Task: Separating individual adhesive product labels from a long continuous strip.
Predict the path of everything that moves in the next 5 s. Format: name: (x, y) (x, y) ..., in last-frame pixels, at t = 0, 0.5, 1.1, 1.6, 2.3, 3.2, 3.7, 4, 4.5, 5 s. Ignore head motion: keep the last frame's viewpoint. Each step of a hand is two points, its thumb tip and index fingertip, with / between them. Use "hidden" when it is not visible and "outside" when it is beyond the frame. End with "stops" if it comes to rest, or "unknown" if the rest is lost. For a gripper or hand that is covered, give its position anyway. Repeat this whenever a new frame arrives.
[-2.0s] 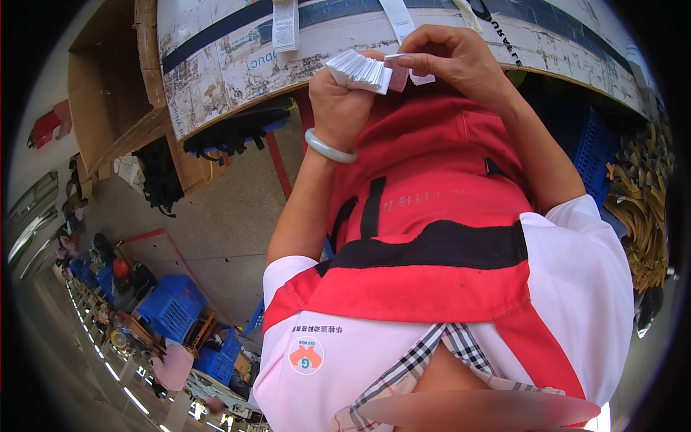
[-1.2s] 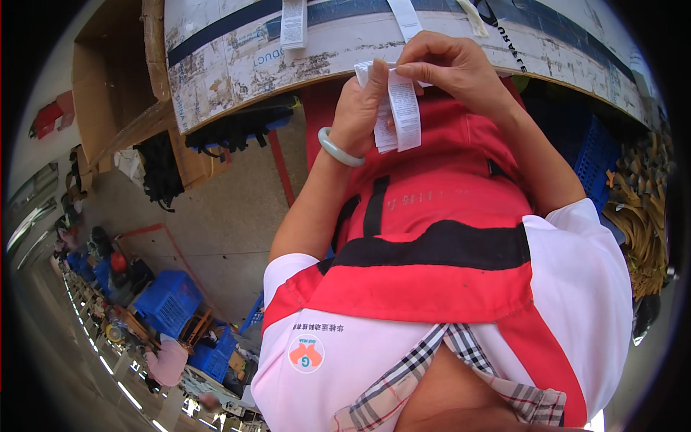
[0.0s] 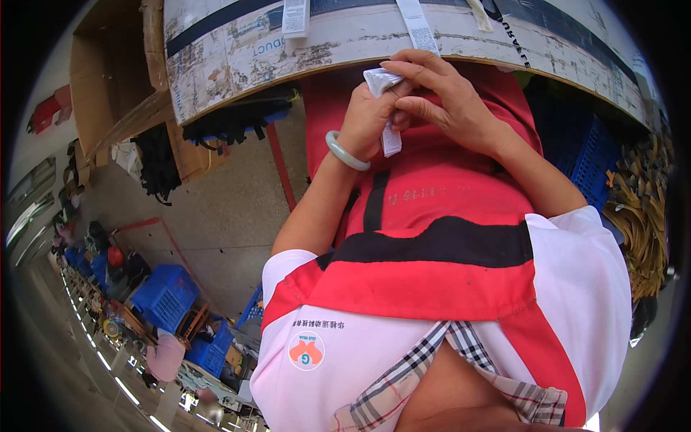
bundle of folded white labels: (381, 82) (395, 94) (366, 62) (363, 66) (373, 70) (368, 59) (361, 65) (364, 65) (367, 65) (363, 55)
white printed label: hidden hidden hidden hidden hidden (403, 58) (401, 79) (405, 87) (387, 106) hidden
left hand: (407, 83)/(411, 84) (426, 106)/(424, 111) (398, 64)/(400, 63) (394, 67)/(394, 66) (404, 72)/(403, 70) (391, 62)/(391, 44) (390, 66)/(387, 54) (391, 68)/(394, 61) (393, 63)/(405, 63) (394, 56)/(393, 50)
right hand: (404, 105)/(391, 63) (410, 90)/(409, 86) (414, 20)/(415, 16) (471, 3)/outside (488, 17)/(493, 16) (412, 51)/(407, 41) (412, 59)/(409, 54) (411, 65)/(409, 63) (412, 16)/(412, 8) (413, 15)/(412, 8)

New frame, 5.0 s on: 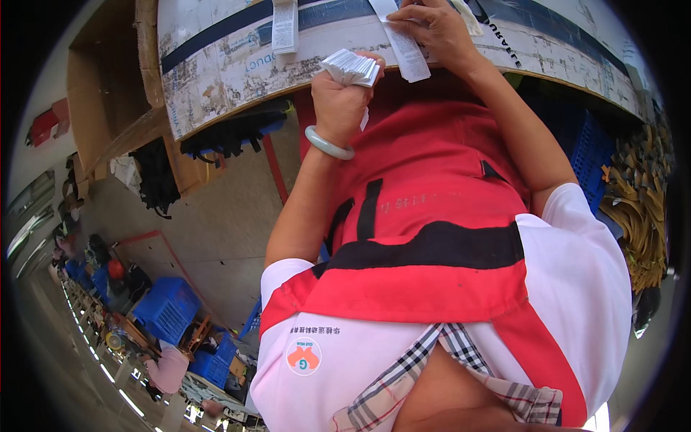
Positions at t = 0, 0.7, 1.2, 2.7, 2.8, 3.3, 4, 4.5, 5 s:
white printed label: (402, 41) (387, 71) (397, 97) hidden hidden hidden hidden hidden hidden
white printed label: hidden hidden hidden (382, 61) (384, 75) (383, 87) (382, 110) (372, 124) hidden
white printed label: hidden hidden hidden hidden hidden hidden hidden (399, 40) (385, 81)
left hand: (381, 68)/(380, 61) (370, 75)/(370, 60) (380, 83)/(384, 78) (364, 63)/(365, 50) (365, 68)/(369, 53) (368, 75)/(372, 60) (359, 63)/(389, 77) (387, 78)/(390, 78) (369, 76)/(371, 61)
right hand: (398, 24)/(398, 17) (397, 61)/(388, 55) (400, 77)/(399, 81) (390, 49)/(383, 42) (392, 54)/(383, 45) (390, 61)/(385, 59) (383, 76)/(379, 77) (394, 22)/(392, 15) (393, 63)/(388, 57)

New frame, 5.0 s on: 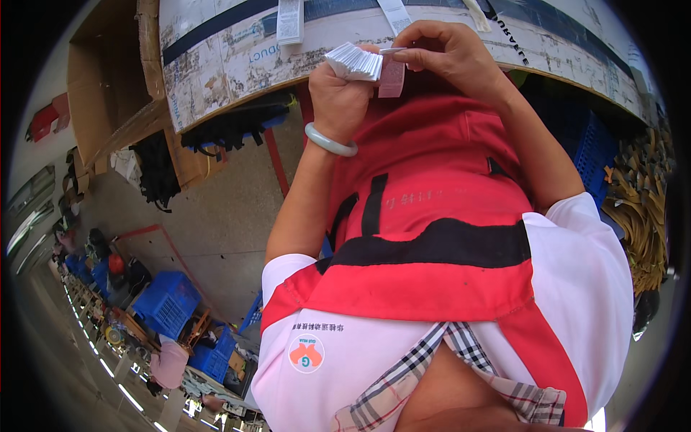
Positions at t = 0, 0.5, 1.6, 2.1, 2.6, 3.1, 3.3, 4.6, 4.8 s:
bundle of folded white labels: (354, 62) (349, 65) (380, 88) (355, 64) (350, 61) (349, 66) (350, 68) (362, 70) (351, 64)
white printed label: (392, 75) (400, 106) hidden hidden hidden hidden hidden hidden hidden
white printed label: hidden hidden hidden (398, 38) (388, 65) (388, 80) (388, 82) (376, 117) hidden
left hand: (376, 69)/(378, 54) (376, 62)/(385, 64) (406, 98)/(409, 102) (390, 67)/(387, 58) (380, 64)/(379, 49) (377, 69)/(379, 57) (380, 67)/(377, 56) (387, 71)/(396, 67) (382, 65)/(380, 54)
right hand: (401, 56)/(395, 50) (403, 84)/(399, 87) (387, 72)/(385, 68) (396, 24)/(393, 14) (400, 53)/(393, 44) (398, 58)/(394, 52) (398, 61)/(393, 56) (394, 11)/(394, 3) (391, 23)/(392, 17)

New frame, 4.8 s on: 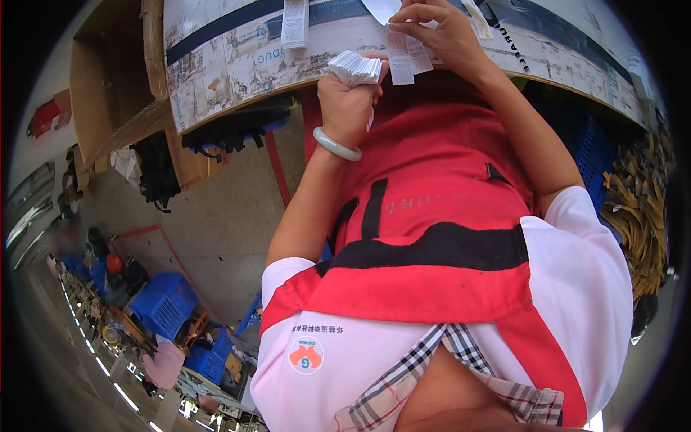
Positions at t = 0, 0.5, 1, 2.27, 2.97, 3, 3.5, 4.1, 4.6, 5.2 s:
bundle of folded white labels: (355, 68) (353, 65) (348, 66) (363, 71) (354, 67) (354, 67) (355, 69) (357, 73) (369, 72) (355, 62)
white printed label: (398, 45) (395, 74) (400, 109) (376, 122) hidden hidden hidden hidden hidden hidden
white printed label: hidden hidden hidden (407, 35) (393, 76) (393, 76) (395, 84) (390, 105) (379, 121) hidden
white printed label: hidden hidden hidden hidden hidden hidden hidden hidden (405, 34) (392, 71)
left hand: (387, 69)/(384, 59) (380, 68)/(382, 56) (373, 62)/(384, 68) (393, 74)/(397, 72) (376, 70)/(381, 55) (377, 70)/(381, 56) (380, 69)/(383, 58) (379, 62)/(400, 76) (396, 76)/(403, 73) (374, 69)/(380, 52)
right hand: (397, 28)/(398, 21) (401, 58)/(397, 52) (404, 87)/(404, 93) (403, 16)/(406, 10) (402, 55)/(395, 47) (403, 56)/(395, 49) (403, 62)/(400, 57) (396, 75)/(393, 76) (400, 9)/(398, 2) (401, 53)/(394, 44)

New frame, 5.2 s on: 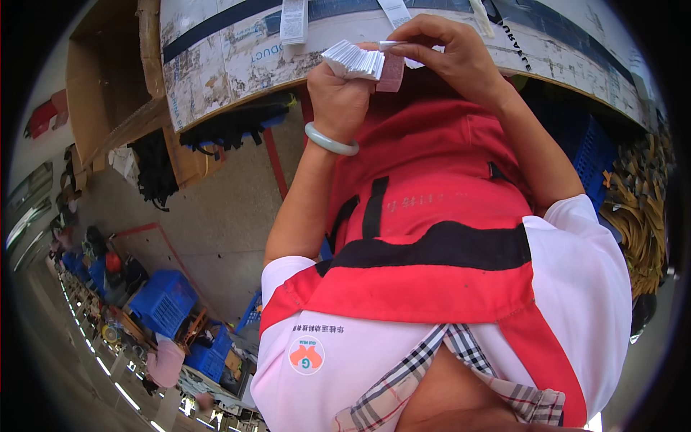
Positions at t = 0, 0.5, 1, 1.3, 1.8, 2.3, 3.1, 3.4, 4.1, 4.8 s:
white printed label: (391, 69) (388, 75) (404, 108) (379, 113) hidden hidden hidden hidden hidden hidden
white printed label: hidden hidden hidden hidden (391, 51) (387, 63) (374, 110) (371, 115) hidden hidden
white printed label: hidden hidden hidden hidden hidden hidden hidden (402, 29) (404, 29) (388, 63)
left hand: (373, 68)/(379, 50) (374, 72)/(376, 57) (378, 66)/(385, 69) (384, 72)/(394, 75) (372, 59)/(367, 44) (367, 72)/(373, 56) (376, 66)/(389, 69) (384, 68)/(391, 66) (384, 61)/(381, 53) (376, 64)/(378, 52)
right hand: (400, 51)/(393, 42) (400, 60)/(396, 54) (409, 93)/(408, 97) (390, 56)/(385, 54) (393, 34)/(387, 27) (395, 53)/(387, 51) (386, 64)/(378, 66) (394, 8)/outside (398, 13)/(398, 9) (398, 57)/(393, 48)

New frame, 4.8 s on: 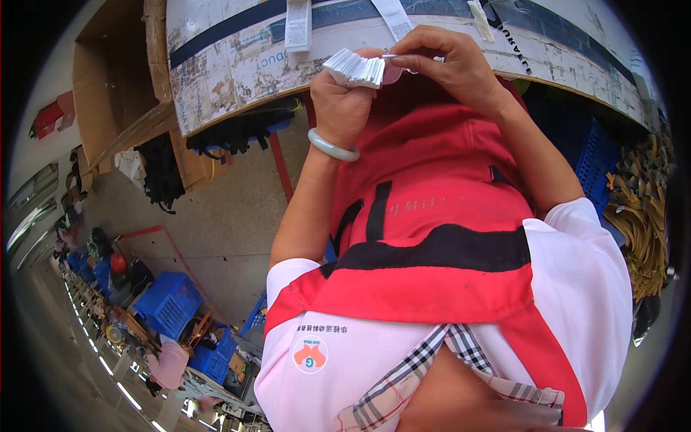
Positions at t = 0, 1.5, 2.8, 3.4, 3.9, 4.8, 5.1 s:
white printed label: hidden (405, 36) (389, 83) (390, 108) (374, 111) hidden hidden
white printed label: hidden hidden hidden hidden (406, 37) (388, 72) (391, 81)
left hand: (381, 69)/(382, 58) (390, 66)/(388, 62) (376, 73)/(377, 56) (386, 71)/(395, 71) (383, 69)/(385, 64) (382, 66)/(378, 56) (384, 69)/(381, 61)
right hand: (402, 63)/(397, 54) (393, 13)/(395, 9) (399, 61)/(393, 52) (388, 68)/(382, 64) (396, 15)/(398, 10) (399, 57)/(393, 52) (397, 62)/(395, 53)

